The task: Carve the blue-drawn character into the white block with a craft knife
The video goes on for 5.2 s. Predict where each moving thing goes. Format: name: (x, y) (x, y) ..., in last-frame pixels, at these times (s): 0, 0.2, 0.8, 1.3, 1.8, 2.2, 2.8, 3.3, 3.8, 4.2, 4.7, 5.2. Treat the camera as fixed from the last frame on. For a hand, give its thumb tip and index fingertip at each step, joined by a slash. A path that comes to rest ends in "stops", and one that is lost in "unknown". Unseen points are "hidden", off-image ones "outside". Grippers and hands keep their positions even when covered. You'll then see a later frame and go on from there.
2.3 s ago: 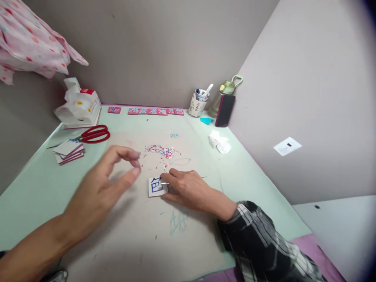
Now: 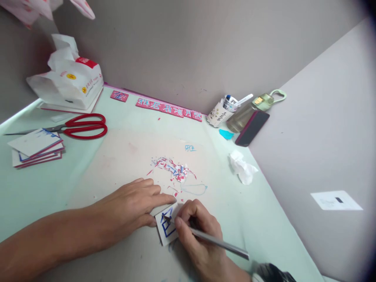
silver craft knife: (203, 236) (204, 236) (207, 243) (202, 245) (199, 255) (197, 255) (198, 258) (198, 260) (199, 263) (200, 264) (210, 234) (215, 238)
left hand: (154, 220)/(171, 208) (153, 218)/(177, 199) (153, 214)/(177, 201) (151, 215)/(177, 202) (153, 214)/(176, 202) (155, 214)/(176, 201) (155, 215)/(177, 201) (154, 217)/(175, 202) (155, 218)/(176, 201) (157, 217)/(176, 201) (150, 225)/(170, 194) (146, 235)/(170, 201)
right hand: (177, 218)/(183, 229) (176, 218)/(181, 229) (176, 219)/(183, 232) (171, 219)/(179, 232) (171, 221)/(177, 235) (171, 225)/(179, 237) (170, 228)/(179, 239) (170, 233)/(178, 242) (170, 235)/(179, 245) (173, 235)/(182, 244) (181, 224)/(192, 229) (184, 228)/(195, 233)

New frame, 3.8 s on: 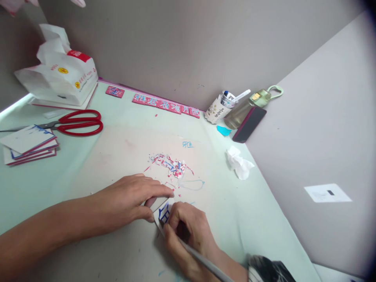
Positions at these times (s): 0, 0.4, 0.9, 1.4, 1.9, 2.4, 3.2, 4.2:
white square block with blue character: (164, 214) (163, 214) (166, 218) (168, 222) (166, 226) (165, 226) (164, 229) (162, 231)
silver craft knife: (195, 254) (197, 254) (207, 227) (211, 231) (205, 240) (203, 246) (213, 230) (212, 241)
left hand: (153, 213)/(173, 197) (155, 212)/(173, 196) (148, 220)/(167, 189) (144, 230)/(168, 196) (145, 228)/(165, 193) (148, 228)/(166, 195) (146, 242)/(166, 194) (148, 234)/(166, 199)
right hand: (168, 228)/(176, 238) (170, 229)/(179, 237) (178, 218)/(189, 222) (181, 222)/(192, 226) (173, 223)/(187, 232) (173, 224)/(184, 234) (182, 216)/(195, 223) (182, 221)/(194, 232)

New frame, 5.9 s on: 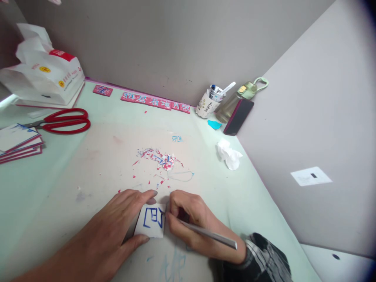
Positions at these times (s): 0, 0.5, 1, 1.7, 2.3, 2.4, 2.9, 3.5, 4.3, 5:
white square block with blue character: (151, 220) (151, 220) (151, 220) (151, 220) (151, 220) (151, 220) (150, 220) (151, 229) (158, 228) (158, 229)
silver craft knife: (197, 229) (198, 228) (199, 231) (200, 238) (201, 245) (202, 245) (202, 243) (200, 230) (199, 234) (199, 243)
left hand: (139, 228)/(151, 196) (140, 227)/(151, 196) (140, 227)/(151, 197) (139, 226)/(151, 197) (139, 226)/(152, 195) (139, 225)/(152, 195) (138, 226)/(152, 196) (132, 233)/(154, 202) (140, 234)/(156, 204) (141, 233)/(155, 203)
right hand: (168, 217)/(181, 221) (172, 219)/(181, 223) (170, 219)/(181, 224) (170, 222)/(182, 228) (173, 227)/(183, 232) (173, 228)/(183, 232) (172, 229)/(182, 234) (175, 221)/(185, 228) (170, 217)/(182, 227) (167, 219)/(177, 231)

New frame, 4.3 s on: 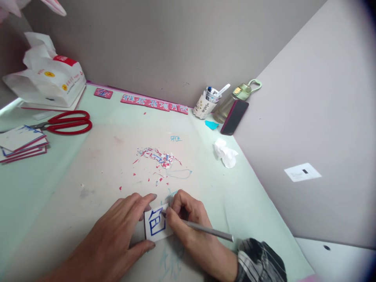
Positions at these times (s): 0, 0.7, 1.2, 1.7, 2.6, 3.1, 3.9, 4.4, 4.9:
white square block with blue character: (157, 222) (157, 223) (157, 223) (157, 221) (154, 221) (155, 221) (156, 222) (153, 215) (153, 215)
silver craft knife: (196, 226) (196, 233) (196, 234) (195, 233) (196, 230) (197, 235) (197, 239) (197, 231) (198, 223)
left hand: (141, 229)/(155, 199) (141, 228)/(155, 198) (141, 230)/(156, 200) (145, 231)/(155, 201) (141, 227)/(153, 198) (152, 229)/(162, 196) (153, 231)/(162, 198) (139, 227)/(159, 195) (144, 220)/(157, 194)
right hand: (168, 210)/(180, 220) (166, 212)/(176, 223) (166, 213)/(177, 223) (165, 213)/(176, 224) (168, 218)/(179, 223) (166, 219)/(177, 225) (166, 223)/(176, 228) (169, 222)/(179, 223) (170, 218)/(183, 221)

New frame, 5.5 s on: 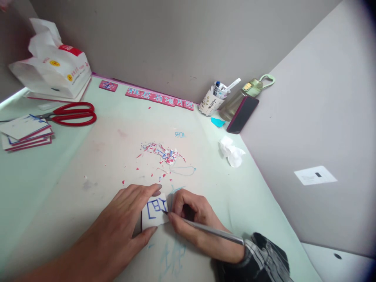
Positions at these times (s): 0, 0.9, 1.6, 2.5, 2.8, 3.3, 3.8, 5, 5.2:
silver craft knife: (201, 226) (201, 231) (202, 235) (204, 242) (204, 243) (203, 246) (207, 233) (201, 226) (201, 227)
right hand: (171, 218)/(183, 220) (173, 221)/(184, 221) (176, 221)/(186, 228) (176, 223)/(189, 233) (175, 224)/(188, 237) (173, 229)/(184, 237) (176, 228)/(191, 229) (173, 216)/(184, 220) (173, 218)/(184, 220)

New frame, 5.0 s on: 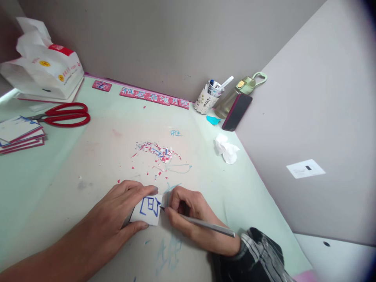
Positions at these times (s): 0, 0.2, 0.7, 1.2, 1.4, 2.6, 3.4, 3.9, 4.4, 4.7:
white square block with blue character: (147, 208) (148, 208) (147, 209) (147, 209) (147, 209) (147, 207) (147, 208) (144, 211) (147, 214) (152, 219)
silver craft knife: (196, 221) (196, 221) (197, 225) (196, 229) (197, 232) (209, 228) (210, 225) (205, 232) (212, 233) (202, 226)
left hand: (142, 215)/(154, 190) (142, 215)/(154, 191) (143, 216)/(155, 192) (144, 216)/(154, 192) (144, 216)/(154, 192) (145, 213)/(145, 185) (141, 216)/(140, 179) (144, 210)/(149, 184) (143, 217)/(145, 184) (143, 224)/(145, 186)
right hand: (169, 212)/(178, 215) (168, 214)/(179, 216) (169, 218)/(180, 220) (168, 221)/(178, 224) (168, 220)/(179, 225) (174, 208)/(188, 219) (178, 212)/(189, 219) (169, 209)/(182, 220) (177, 210)/(188, 222) (173, 220)/(187, 223)

